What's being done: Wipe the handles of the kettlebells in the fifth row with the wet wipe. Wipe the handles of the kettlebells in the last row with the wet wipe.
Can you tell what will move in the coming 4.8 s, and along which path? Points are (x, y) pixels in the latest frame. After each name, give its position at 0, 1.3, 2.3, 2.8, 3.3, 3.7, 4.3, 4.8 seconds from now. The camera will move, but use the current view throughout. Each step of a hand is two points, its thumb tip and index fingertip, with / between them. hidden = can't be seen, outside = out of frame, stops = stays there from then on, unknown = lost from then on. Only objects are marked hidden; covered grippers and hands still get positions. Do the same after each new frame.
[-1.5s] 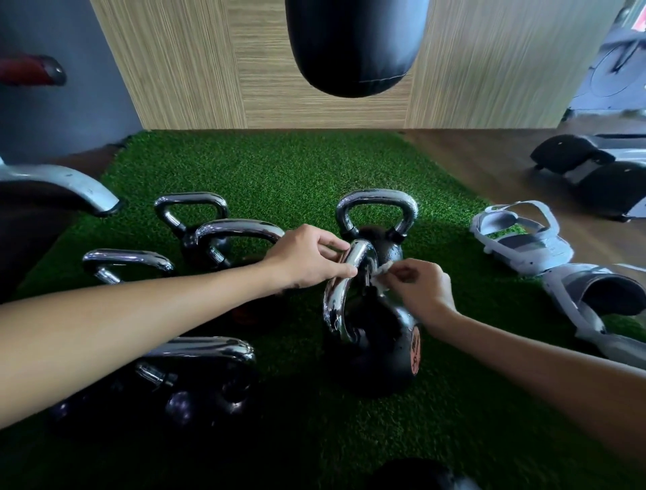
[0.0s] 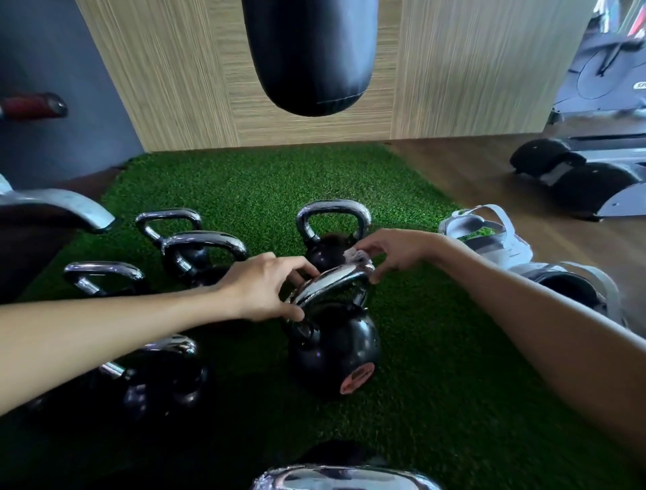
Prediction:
white wet wipe: (355, 256) (339, 192) (343, 200) (354, 203) (361, 206) (370, 220) (363, 194) (338, 170)
larger black kettlebell with chrome handle: (334, 331) (331, 316) stops
left hand: (308, 317)/(316, 270) (308, 210)/(307, 202) (310, 211)/(308, 204) (310, 210)/(310, 203) (306, 211)/(307, 205) (308, 212)/(307, 205) (329, 189)/(324, 191) (347, 173)/(336, 182)
right hand: (373, 284)/(354, 267) (337, 196)/(332, 189) (338, 198)/(336, 196) (354, 201)/(355, 201) (366, 210)/(364, 201) (370, 224)/(373, 216) (362, 200)/(365, 193) (339, 186)/(343, 169)

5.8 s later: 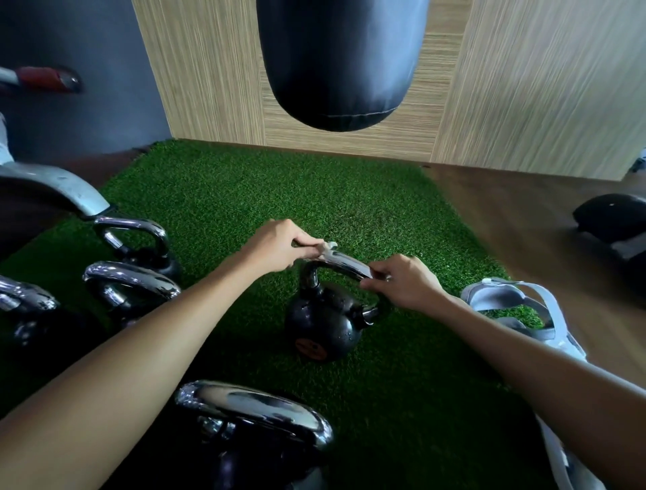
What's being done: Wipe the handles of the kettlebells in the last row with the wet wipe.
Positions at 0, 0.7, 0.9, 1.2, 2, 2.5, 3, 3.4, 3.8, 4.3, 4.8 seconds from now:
white wet wipe: (326, 249) (304, 259) (302, 265) (296, 258) (302, 249) (318, 254) (341, 295) (332, 308) (349, 257) (399, 270) (392, 279)
left hand: (319, 251)/(321, 239) (305, 275)/(307, 261) (304, 279)/(303, 270) (299, 267)/(293, 263) (305, 250)/(300, 252) (329, 260)/(320, 260) (349, 298)/(337, 295) (342, 311)/(331, 302) (355, 271)/(352, 268) (377, 272)/(312, 233) (342, 284)/(311, 238)
right hand: (358, 281)/(382, 289) (359, 283)/(375, 292) (359, 278)/(374, 290) (325, 267)/(350, 279) (331, 261)/(351, 280) (352, 281)/(344, 282) (356, 287)/(352, 284) (357, 286)/(360, 264) (360, 275)/(358, 259) (403, 279)/(406, 272) (396, 287)/(400, 282)

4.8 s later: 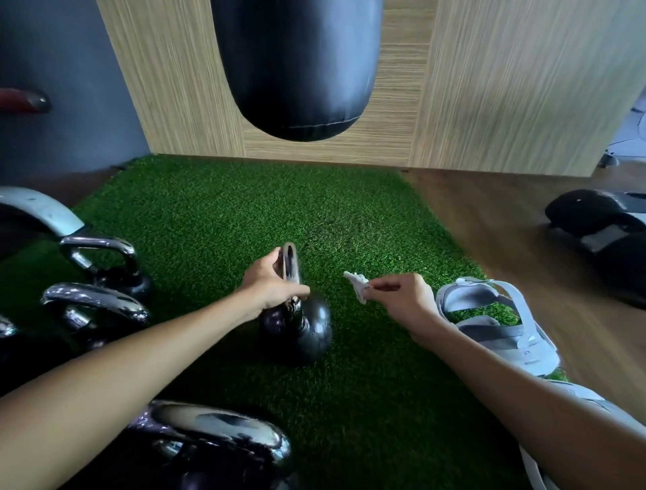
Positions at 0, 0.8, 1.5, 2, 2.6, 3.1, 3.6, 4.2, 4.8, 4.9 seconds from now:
white wet wipe: (357, 285) (319, 274) (311, 254) (271, 301) (292, 316) (265, 287) (241, 274) (252, 263) (274, 257) (277, 257)
smaller black kettlebell with chrome handle: (296, 312) (293, 312) (291, 311) (285, 310) (284, 311) (276, 305) (267, 304) stops
left hand: (309, 292)/(279, 248) (272, 296)/(295, 251) (273, 296)/(293, 253) (274, 298)/(293, 250) (285, 279)/(292, 248) (259, 261)/(259, 244) (247, 250)/(242, 243) (241, 251)/(238, 243) (247, 251)/(246, 243) (249, 252)/(249, 242)
right hand: (361, 292)/(364, 287) (316, 273)/(324, 270) (303, 262)/(308, 259) (268, 311)/(278, 302) (292, 324)/(295, 313) (264, 291)/(268, 283) (239, 280)/(241, 272) (252, 260)/(256, 259) (274, 255)/(277, 258) (279, 254)/(280, 262)

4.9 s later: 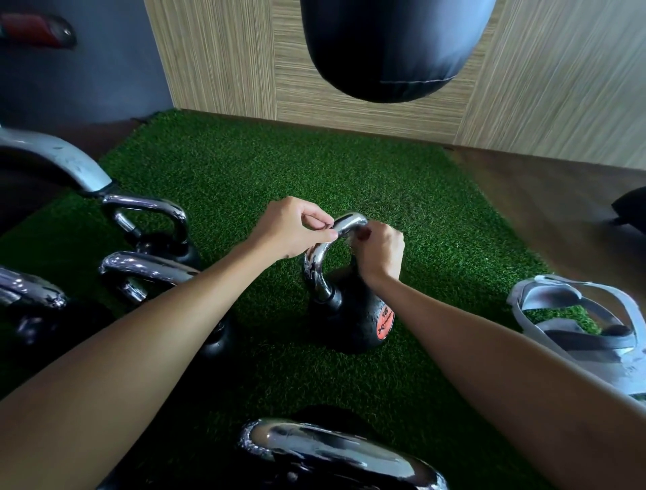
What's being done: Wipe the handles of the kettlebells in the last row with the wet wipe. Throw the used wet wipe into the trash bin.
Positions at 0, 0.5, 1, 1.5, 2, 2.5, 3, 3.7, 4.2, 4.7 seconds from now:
white wet wipe: (353, 237) (401, 240) (390, 228) (390, 229) (404, 246) (394, 230) hidden hidden hidden hidden
smaller black kettlebell with chrome handle: (348, 291) (361, 301) (373, 308) (371, 308) (359, 304) (348, 297) (348, 297) hidden hidden hidden
left hand: (337, 232)/(333, 219) (368, 251)/(363, 240) (370, 277)/(373, 241) (369, 277)/(353, 244) (333, 262)/(334, 228) (320, 249)/(318, 226) unknown
right hand: (355, 235)/(356, 244) (390, 240)/(405, 243) (393, 222)/(388, 221) (402, 256)/(383, 235) (396, 272)/(396, 237) (400, 228)/(393, 222) unknown

